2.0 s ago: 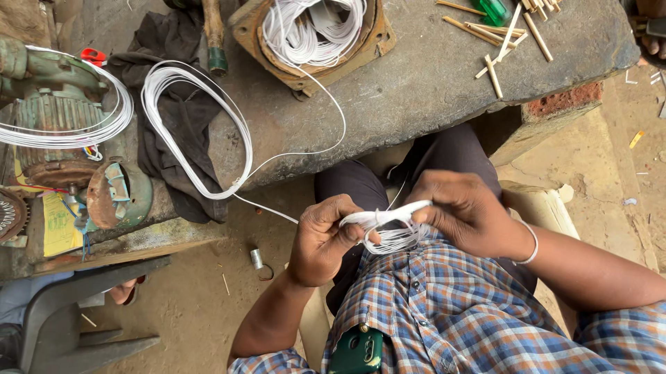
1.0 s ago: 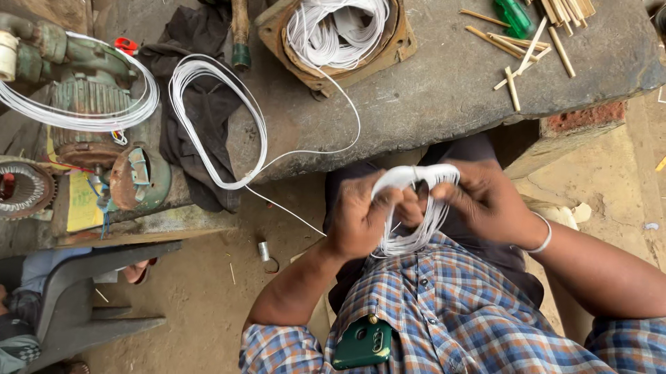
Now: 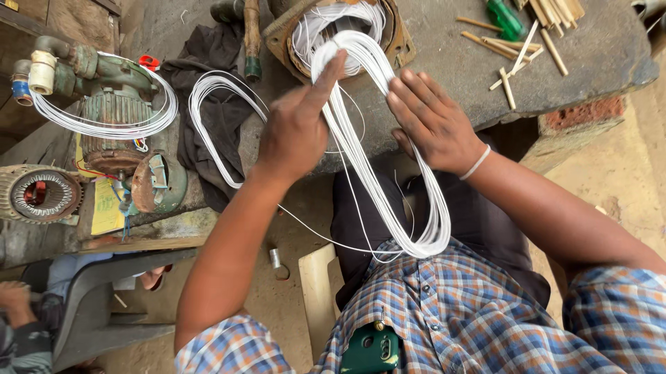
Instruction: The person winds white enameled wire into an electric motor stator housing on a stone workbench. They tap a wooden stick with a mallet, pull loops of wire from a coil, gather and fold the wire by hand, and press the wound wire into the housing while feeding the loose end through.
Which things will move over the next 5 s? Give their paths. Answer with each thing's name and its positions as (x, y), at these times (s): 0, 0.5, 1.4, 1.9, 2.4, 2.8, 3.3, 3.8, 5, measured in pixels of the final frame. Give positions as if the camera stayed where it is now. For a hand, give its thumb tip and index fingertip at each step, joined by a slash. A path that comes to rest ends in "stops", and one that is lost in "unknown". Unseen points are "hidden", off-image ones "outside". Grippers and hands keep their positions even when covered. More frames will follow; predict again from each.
white wire coil: (383, 145) (380, 143) (377, 137) (370, 142) (369, 146) (360, 150) (359, 151) (366, 147) (360, 150)
left hand: (325, 98)/(339, 47) (356, 114)/(345, 73) (341, 98)/(335, 68) (338, 104)/(333, 66) (319, 99)/(322, 75) (322, 111)/(324, 64) (324, 107)/(321, 66) (317, 92)/(329, 57) (329, 112)/(304, 81)
right hand: (395, 128)/(391, 92) (384, 113)/(378, 76) (373, 100)/(366, 63) (368, 92)/(353, 60) (362, 91)/(345, 74) (357, 93)/(331, 68) (356, 88)/(343, 64) (360, 78)/(350, 54) (349, 89)/(344, 71)

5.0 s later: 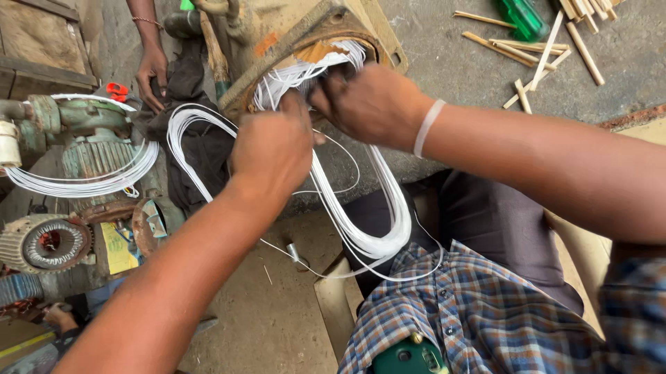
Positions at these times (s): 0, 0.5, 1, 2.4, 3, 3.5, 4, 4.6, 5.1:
white wire coil: (359, 179) (357, 172) (367, 165) (347, 158) (346, 150) (341, 143) (351, 138) (375, 119) (384, 127)
left hand: (318, 141)/(284, 111) (317, 142)/(288, 105) (317, 118)/(305, 98) unknown
right hand: (336, 113)/(328, 90) (343, 106)/(347, 89) (356, 116)/(351, 86) (289, 102)/(277, 83) (298, 120)/(290, 91) (291, 101)/(279, 82) (359, 98)/(338, 51) (363, 76)/(352, 33) (354, 86)/(350, 37)

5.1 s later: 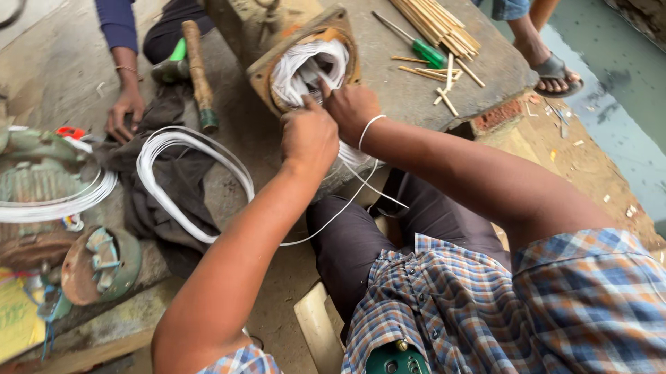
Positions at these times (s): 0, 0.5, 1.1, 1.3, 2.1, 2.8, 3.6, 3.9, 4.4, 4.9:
white wire coil: (349, 140) (345, 146) (346, 147) (346, 147) (331, 133) (327, 133) (331, 121) (323, 108) (314, 106) (311, 94)
left hand: (319, 125)/(306, 100) (317, 131)/(299, 106) (317, 144)/(304, 111) (322, 142)/(305, 114) (252, 120)/(247, 115) (218, 33)/(191, 15) (314, 118)/(298, 98) (340, 149)/(321, 114) (322, 150)/(309, 124) (317, 134)/(297, 116)
right hand: (324, 109)/(320, 75) (312, 107)/(325, 96) (338, 118)/(328, 80) (323, 114)/(325, 84) (296, 116)/(290, 90) (287, 102)/(279, 92) (333, 93)/(321, 69) (351, 136)/(332, 106) (331, 131)/(328, 110) (326, 130)/(320, 105)

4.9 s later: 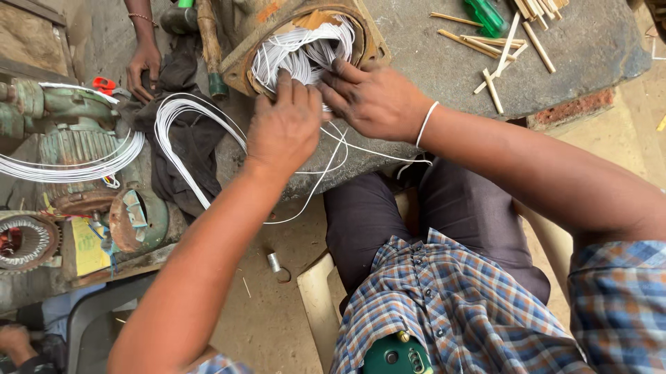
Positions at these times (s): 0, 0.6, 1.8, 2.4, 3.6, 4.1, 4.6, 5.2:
left hand: (326, 113)/(303, 90) (306, 86)/(296, 78) (314, 161)/(319, 137) (317, 112)/(324, 90) (287, 122)/(303, 116) (318, 106)/(320, 101) (315, 118)/(296, 98) (290, 140)/(282, 131)
right hand: (330, 116)/(326, 83) (328, 87)/(320, 68) (369, 157)/(369, 156) (357, 138)/(342, 106) (327, 95)/(321, 90) (320, 113)/(327, 94) outside outside

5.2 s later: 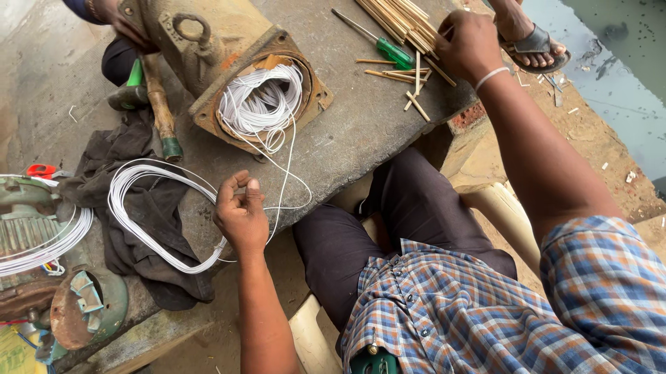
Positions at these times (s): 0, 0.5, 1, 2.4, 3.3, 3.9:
long thin wooden stick: hidden (457, 72) (415, 196) (375, 179) (374, 164) (390, 166)
left hand: (255, 181)/(246, 176) (259, 193)/(245, 187) (370, 159)/(371, 148) (294, 112)/(268, 83) (297, 115)/(276, 81) (306, 117)/(289, 87)
right hand: (436, 33)/(442, 30) (510, 119)/(506, 122) (508, 280)/(506, 267) (319, 131)/(300, 110) (309, 111)/(275, 77) (307, 105)/(290, 90)

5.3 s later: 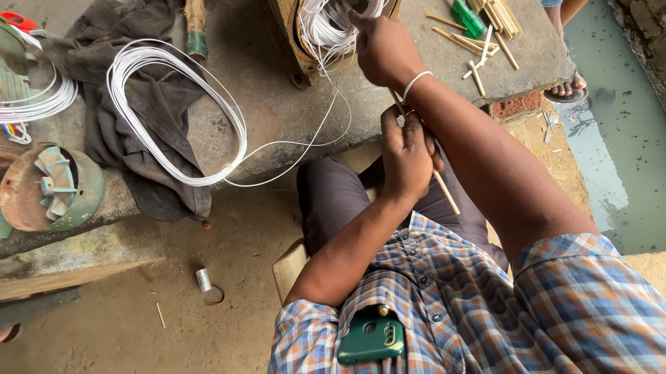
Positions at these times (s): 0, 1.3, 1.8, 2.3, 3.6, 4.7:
long thin wooden stick: (411, 130) (392, 86) (384, 69) (370, 41) (410, 181) (354, 84)
left hand: (415, 116)/(419, 110) (396, 87)/(408, 91) (381, 120)/(393, 119) (366, 194)/(365, 191) (327, 135)/(326, 125) (269, 65)/(287, 40)
right hand: (368, 39)/(353, 15) (355, 24)/(360, 28) (366, 42)/(357, 25) (355, 3)/(353, 8) (396, 188)/(378, 147) (333, 62)/(327, 29)

